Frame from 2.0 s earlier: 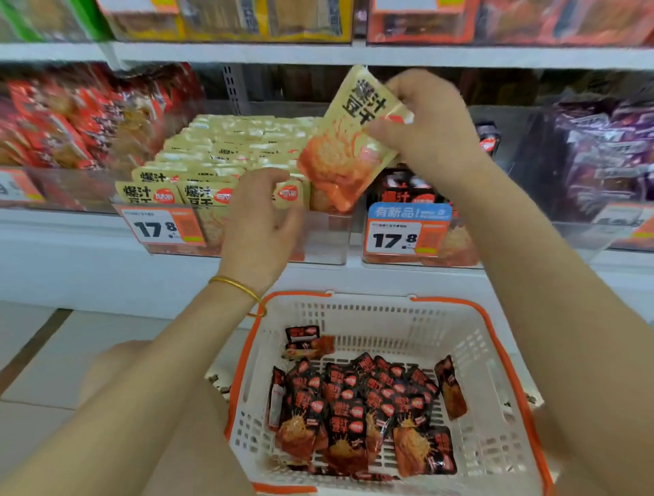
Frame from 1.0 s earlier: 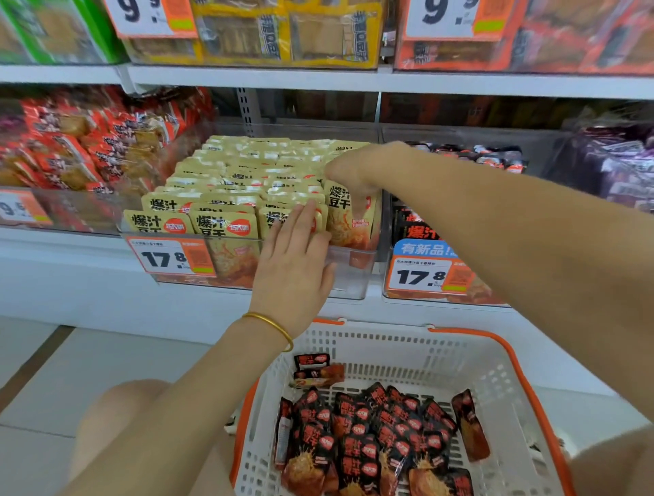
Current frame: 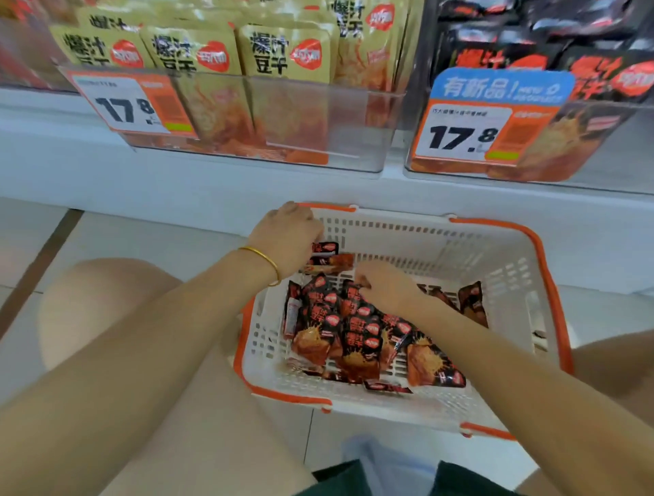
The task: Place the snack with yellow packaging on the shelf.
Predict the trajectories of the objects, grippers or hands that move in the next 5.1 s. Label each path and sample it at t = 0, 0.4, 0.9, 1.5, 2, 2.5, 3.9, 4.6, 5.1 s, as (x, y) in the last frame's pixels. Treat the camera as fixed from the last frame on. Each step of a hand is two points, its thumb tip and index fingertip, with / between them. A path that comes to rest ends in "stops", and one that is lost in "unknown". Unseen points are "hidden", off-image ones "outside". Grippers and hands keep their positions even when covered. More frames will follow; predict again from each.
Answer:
yellow snack packet: hidden hidden (339, 267) (370, 253) outside (357, 52) (352, 101) stops
yellow snack packet: (305, 368) (305, 368) (305, 368) (305, 368) (305, 368) (305, 368) (305, 368) (309, 349) (366, 283)
left hand: (306, 234)/(318, 231) (284, 235)/(299, 230) (298, 246)/(300, 242) (359, 241)/(372, 224) (327, 79)/(316, 43) (337, 77)/(320, 43) (319, 248)/(319, 250) (328, 257)/(329, 261) (353, 266)/(344, 270)
right hand: (366, 284)/(361, 288) (325, 285)/(303, 271) (350, 266)/(341, 253) (390, 233)/(395, 183) outside (345, 32)/outside (362, 317)/(357, 317) (331, 336)/(313, 334) (391, 262)/(382, 250)

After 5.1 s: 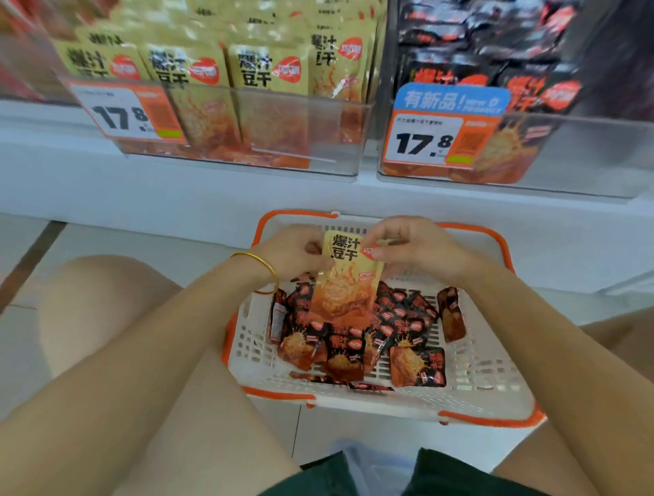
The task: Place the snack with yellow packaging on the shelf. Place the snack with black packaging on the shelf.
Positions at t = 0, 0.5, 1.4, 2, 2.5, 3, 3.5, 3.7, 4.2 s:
yellow snack packet: (347, 278) outside (338, 67) (335, 83) stops
black snack packet: (345, 356) (345, 356) (345, 356) (345, 356) (351, 346) (490, 277) outside (590, 50) (548, 51)
left hand: (334, 261)/(325, 265) (269, 72)/(281, 43) (297, 90)/(291, 85) (348, 265)/(357, 256) (343, 273)/(349, 269) (475, 235)/(466, 235) (614, 28)/(572, 16) (593, 53)/(542, 53) (579, 63)/(539, 58)
right hand: (369, 256)/(360, 245) outside (339, 20)/outside (376, 294)/(375, 296) (369, 351)/(360, 342) (518, 249)/(512, 224) outside (572, 64)/(580, 53) (544, 55)/(562, 41)

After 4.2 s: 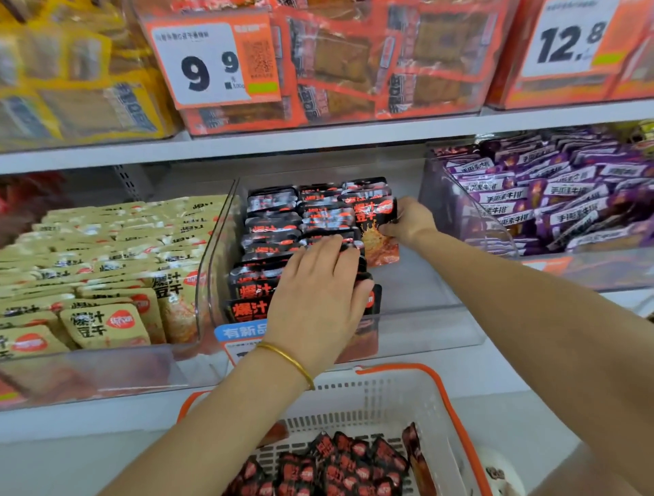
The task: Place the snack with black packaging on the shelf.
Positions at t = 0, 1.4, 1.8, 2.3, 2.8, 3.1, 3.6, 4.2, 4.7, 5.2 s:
black snack packet: (377, 230) hidden hidden (385, 276) hidden hidden hidden hidden hidden hidden
black snack packet: hidden outside outside (405, 403) (407, 242) (379, 234) (380, 237) (382, 250) stops
black snack packet: (417, 458) (417, 458) (417, 458) (417, 458) (417, 458) (417, 458) (417, 458) (417, 458) (416, 452) (359, 452)
left hand: (363, 280)/(346, 264) (318, 458)/(327, 443) (343, 486)/(348, 455) (358, 402)/(359, 403) (361, 287)/(348, 251) (359, 296)/(342, 268) (355, 297)/(342, 268) (318, 469)/(335, 445) (318, 458)/(332, 435) (356, 467)/(357, 430)
right hand: (380, 228)/(392, 214) outside outside (441, 430)/(434, 406) (422, 227)/(428, 205) (393, 225)/(399, 197) (390, 230)/(420, 199) (405, 440)/(401, 436) (421, 483)/(417, 485) (391, 452)/(372, 447)

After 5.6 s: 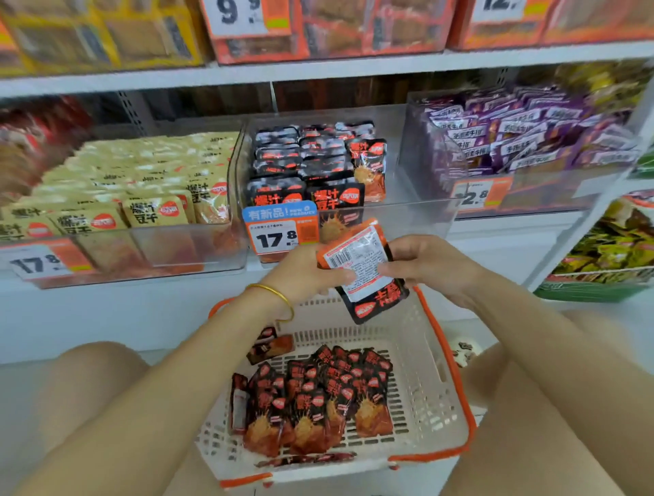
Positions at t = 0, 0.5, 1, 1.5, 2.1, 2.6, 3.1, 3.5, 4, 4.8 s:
black snack packet: (362, 271) (364, 200) (374, 168) (379, 171) (367, 167) (362, 167) (362, 167) (362, 167) (362, 167) hidden
black snack packet: (372, 409) (372, 409) (372, 409) (372, 409) (372, 409) (372, 409) (372, 412) (379, 399) (374, 288) (374, 169)
left hand: (353, 273)/(355, 263) (315, 202)/(364, 182) (349, 171)/(367, 140) (357, 182)/(347, 161) (348, 186)/(337, 179) (308, 320)/(317, 312) (307, 331)/(315, 324) (315, 339)/(321, 329) (356, 276)/(344, 278) (346, 195)/(336, 181)
right hand: (378, 271)/(376, 271) (402, 171)/(383, 186) (385, 164)/(382, 156) (385, 171)/(391, 161) (374, 160)/(400, 147) (358, 315)/(355, 314) (380, 392)/(365, 369) (380, 376)/(385, 373) (391, 284)/(383, 270) (375, 177)/(383, 177)

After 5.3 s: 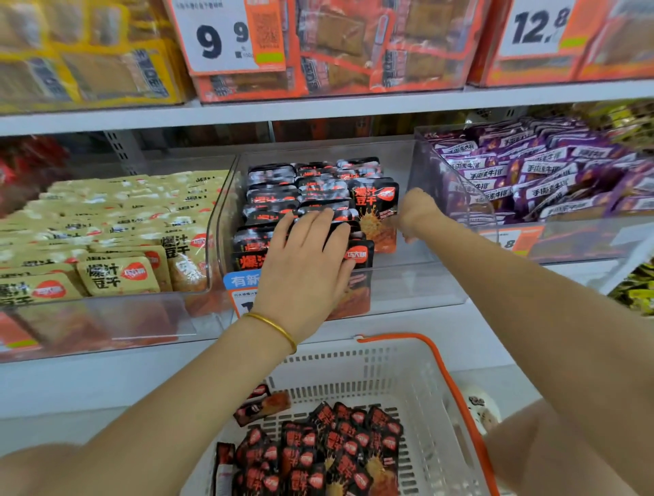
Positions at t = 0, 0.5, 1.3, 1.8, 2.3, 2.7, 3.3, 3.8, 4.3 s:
black snack packet: (345, 481) (345, 481) (343, 432) (449, 218) (378, 219) (376, 216) (383, 251) stops
black snack packet: (382, 465) (382, 465) (382, 465) (382, 465) (382, 465) (382, 465) (379, 465) (385, 436) (439, 289)
left hand: (348, 257)/(337, 233) (294, 411)/(305, 395) (345, 409)/(342, 382) (367, 264)/(364, 248) (354, 272)/(352, 239) (348, 290)/(362, 265) (309, 413)/(324, 395) (343, 399)/(342, 367) (394, 271)/(389, 244)
right hand: (383, 219)/(401, 218) (373, 413)/(377, 418) (368, 408)/(364, 408) (464, 236)/(466, 224) (384, 225)/(392, 219) (393, 201)/(414, 197) (379, 464)/(390, 454) (392, 412)/(396, 416) (449, 279)/(457, 269)

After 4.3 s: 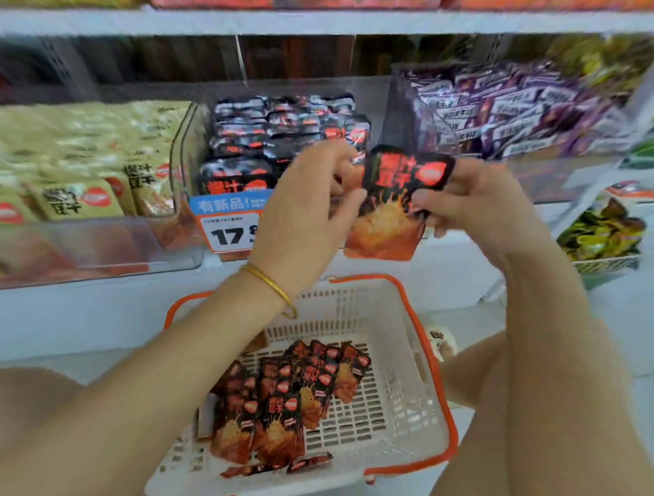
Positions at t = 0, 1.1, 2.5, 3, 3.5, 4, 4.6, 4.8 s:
black snack packet: (396, 204) (352, 161) (352, 161) (352, 161) hidden hidden hidden hidden
black snack packet: (349, 372) (349, 372) (363, 324) (416, 103) (352, 160) (349, 156) (352, 160) (352, 161)
left hand: (356, 187)/(353, 162) (327, 204)/(334, 171) (350, 321)/(344, 316) (338, 175)/(334, 149) (328, 199)/(314, 162) (322, 215)/(330, 182) (265, 350)/(270, 337) (268, 353)/(270, 337)
right hand: (409, 200)/(416, 188) (375, 137)/(397, 120) (367, 316)/(368, 306) (408, 129)/(413, 113) (350, 157)/(368, 156) (364, 148)/(396, 140) (314, 381)/(317, 363) (319, 394)/(321, 367)

